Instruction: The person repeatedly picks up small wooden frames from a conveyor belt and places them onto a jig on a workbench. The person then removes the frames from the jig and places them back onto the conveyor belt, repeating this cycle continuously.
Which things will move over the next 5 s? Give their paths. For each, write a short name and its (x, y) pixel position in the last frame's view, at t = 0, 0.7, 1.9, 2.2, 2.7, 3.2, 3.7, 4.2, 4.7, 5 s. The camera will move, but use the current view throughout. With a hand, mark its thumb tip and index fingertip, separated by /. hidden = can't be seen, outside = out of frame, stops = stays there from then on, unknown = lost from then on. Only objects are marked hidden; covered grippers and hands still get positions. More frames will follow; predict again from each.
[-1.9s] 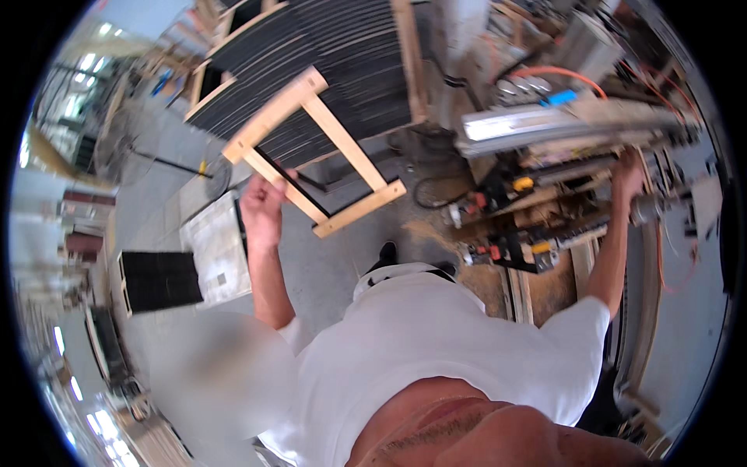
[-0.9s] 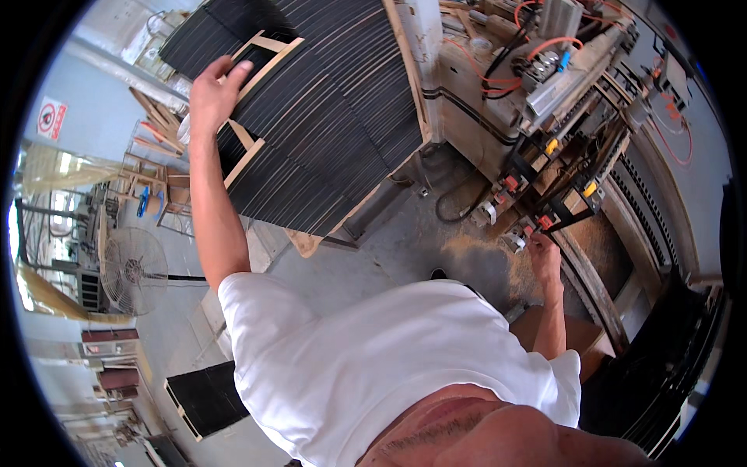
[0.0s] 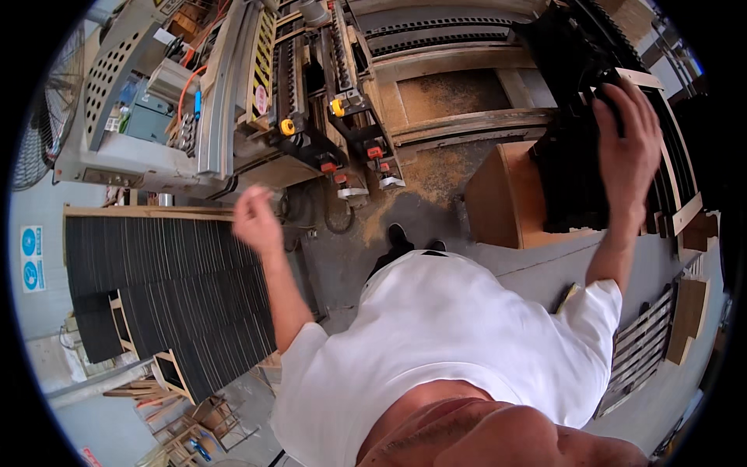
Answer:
small wooden frame: (298, 28) (298, 28) (320, 71) (327, 147) (318, 214) (324, 230) (322, 221) (303, 236) (187, 335) (131, 337)
small wooden frame: (659, 152) (674, 129) (362, 40) (310, 58) (314, 40) (309, 23) (310, 22) (310, 20) (290, 19) (299, 23)
left hand: (252, 194)/(254, 188) (304, 36)/(311, 46) (302, 90)/(312, 84) (310, 178)/(315, 174) (307, 237)/(312, 234) (315, 249)/(318, 251) (316, 237)/(317, 238) (299, 254)/(300, 256) (175, 385)/(176, 379) (120, 372)/(122, 369)
right hand: (604, 102)/(612, 88) (638, 104)/(643, 85) (347, 49)/(341, 44) (301, 69)/(295, 68) (312, 55)/(302, 56) (307, 32)/(299, 29) (307, 31)/(299, 29) (306, 31)/(298, 28) (259, 38)/(258, 28) (268, 125)/(257, 114)

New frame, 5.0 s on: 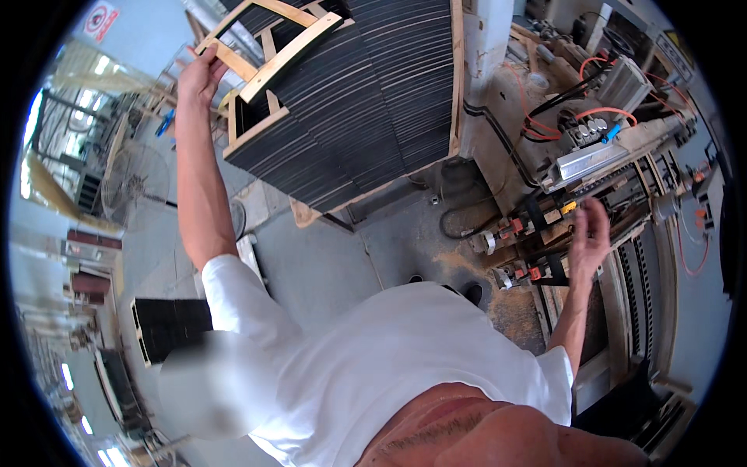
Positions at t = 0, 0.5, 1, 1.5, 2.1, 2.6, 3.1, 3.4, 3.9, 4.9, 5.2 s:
small wooden frame: (266, 44) (311, 34) (306, 27) (288, 48) (318, 30) stops
small wooden frame: (654, 175) (654, 175) (654, 175) (654, 175) (654, 175) (645, 186) (613, 223) (564, 257) (499, 248) (469, 245) (472, 232)
small wooden frame: outside outside outside outside outside outside (649, 263) (627, 202) (643, 177) (647, 173) (647, 172)
left hand: (212, 46)/(217, 45) (305, 14)/(301, 11) (337, 28)/(322, 17) (350, 3)/outside (628, 212)/(625, 217) (641, 173)/(632, 178) (603, 223)/(605, 224) (534, 255)/(538, 253) (476, 254)/(475, 249) (461, 252)/(452, 245) (454, 247)/(452, 239)
right hand: (581, 213)/(591, 198) (551, 288)/(560, 282) (557, 331)/(568, 324) (576, 430)/(593, 434) outside outside (640, 275)/(645, 269) (617, 206)/(618, 198) (634, 184)/(633, 176) (639, 180)/(639, 168) (637, 178)/(637, 171)

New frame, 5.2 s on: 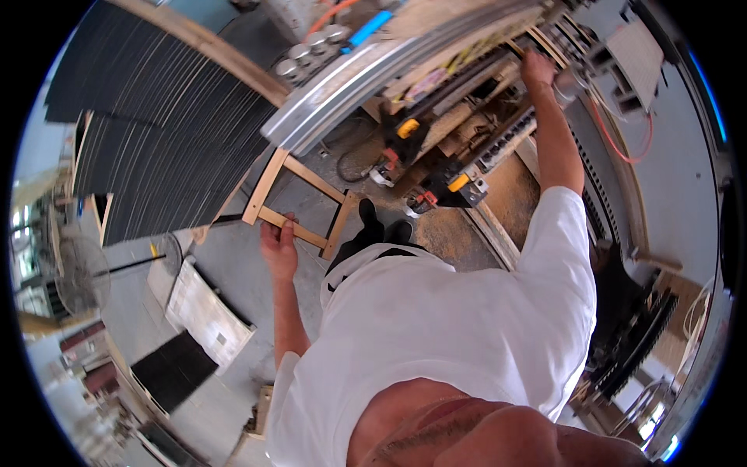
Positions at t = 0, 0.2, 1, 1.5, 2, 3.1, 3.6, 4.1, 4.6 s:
small wooden frame: (299, 202) (246, 213) (105, 95) (73, 145) stops
small wooden frame: (539, 49) (550, 55) (544, 63) (544, 63) (544, 63) (537, 70) (490, 114) (396, 185) (338, 188)
small wooden frame: outside outside outside outside outside (553, 386) (542, 169) (508, 81) (531, 48)
left hand: (288, 223)/(285, 215) (235, 241)/(233, 230) (81, 120)/(86, 124) (68, 208)/(81, 194) (362, 250)/(368, 244) (529, 55)/(517, 58) (481, 123)/(484, 119) (379, 201)/(382, 192) (331, 200)/(331, 194)
right hand: (527, 59)/(526, 51) (535, 60)/(539, 58) (387, 210)/(393, 199) (422, 272)/(431, 262) outside (505, 420)/(522, 417) (527, 197)/(532, 187) (497, 92)/(492, 79) (523, 64)/(518, 56)

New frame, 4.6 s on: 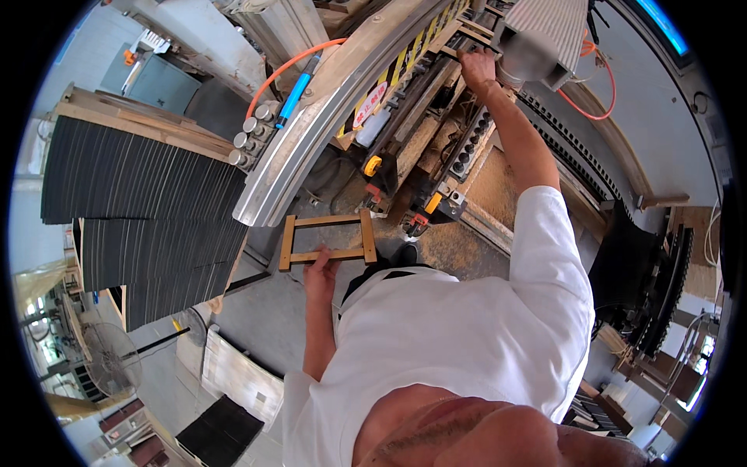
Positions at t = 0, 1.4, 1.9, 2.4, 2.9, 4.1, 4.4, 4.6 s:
small wooden frame: (328, 239) (190, 303) (77, 228) (73, 253) stops
small wooden frame: (473, 44) (482, 38) (485, 54) (485, 54) (485, 54) (475, 52) (478, 49) (469, 73)
small wooden frame: hidden hidden hidden hidden outside (558, 351) (545, 291) (536, 219)
left hand: (325, 251)/(325, 246) (180, 326)/(178, 318) (64, 254)/(68, 250) (58, 269)/(52, 259) (345, 281)/(349, 276) (463, 55)/(460, 64) (464, 44)/(467, 55) (456, 65)/(464, 71)
right hand: (469, 64)/(461, 58) (457, 42)/(456, 36) (349, 190)/(350, 180) (366, 250)/(367, 237) (545, 439)/(560, 441) (519, 382)/(533, 374) (516, 327)/(528, 316) (518, 260)/(524, 245)

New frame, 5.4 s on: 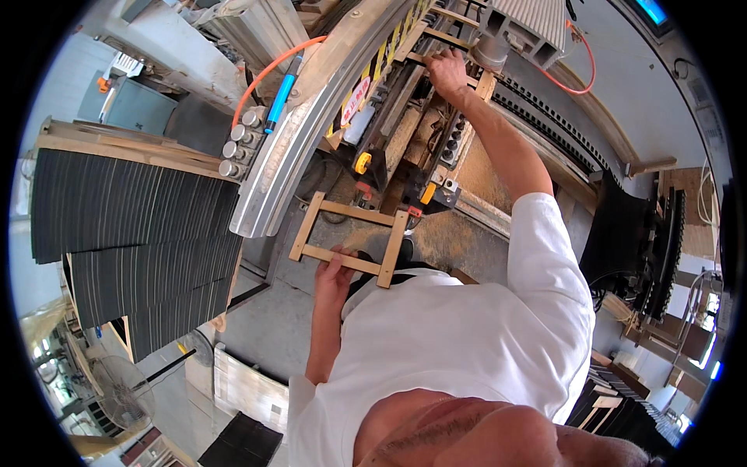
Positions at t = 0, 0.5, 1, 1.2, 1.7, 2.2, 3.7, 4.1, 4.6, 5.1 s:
small wooden frame: (349, 239) (321, 245) (317, 253) (313, 252) (255, 293) (71, 317) hidden hidden hidden hidden
small wooden frame: (444, 56) (454, 31) (450, 30) (454, 29) (465, 28) (456, 32) (456, 32) (456, 32) (453, 38) (445, 71)
small wooden frame: (598, 414) hidden hidden hidden hidden hidden outside outside (628, 407) (537, 192)
left hand: (337, 256)/(340, 247) (316, 257)/(318, 253) (317, 261)/(316, 259) (314, 263)/(312, 260) (254, 307)/(252, 301) (69, 333)/(69, 323) (268, 264)/(273, 250) (412, 179)/(415, 172) (442, 46)/(435, 53) (437, 71)/(439, 72)
right hand: (433, 67)/(426, 61) (442, 44)/(436, 39) (443, 42)/(435, 37) (445, 43)/(436, 39) (443, 36)/(440, 28) (339, 173)/(336, 160) (567, 417)/(580, 419) (571, 430)/(583, 426) (562, 417)/(576, 409) (518, 236)/(523, 225)

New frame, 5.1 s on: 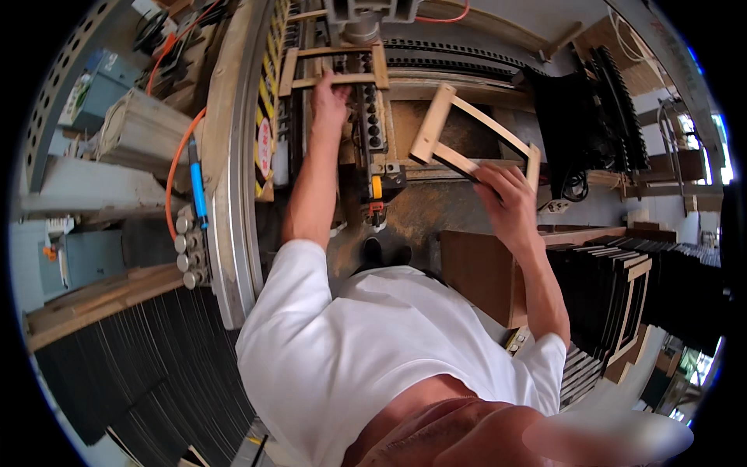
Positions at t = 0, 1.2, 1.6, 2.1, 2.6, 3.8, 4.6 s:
small wooden frame: (334, 69) (314, 287) (316, 291) (318, 305) (258, 436) outside outside
small wooden frame: (476, 142) (318, 29) (314, 30) (316, 29) (313, 29) hidden (360, 59)
left hand: (326, 73)/(329, 73) (321, 297)/(319, 293) (322, 297)/(317, 294) (327, 312)/(322, 313) (272, 442)/(267, 437) outside (359, 262)/(359, 254)
right hand: (481, 185)/(480, 172) (322, 48)/(314, 47) (319, 46)/(311, 44) (314, 44)/(311, 44) (289, 49)/(282, 38) (394, 299)/(386, 285) (631, 312)/(636, 303)

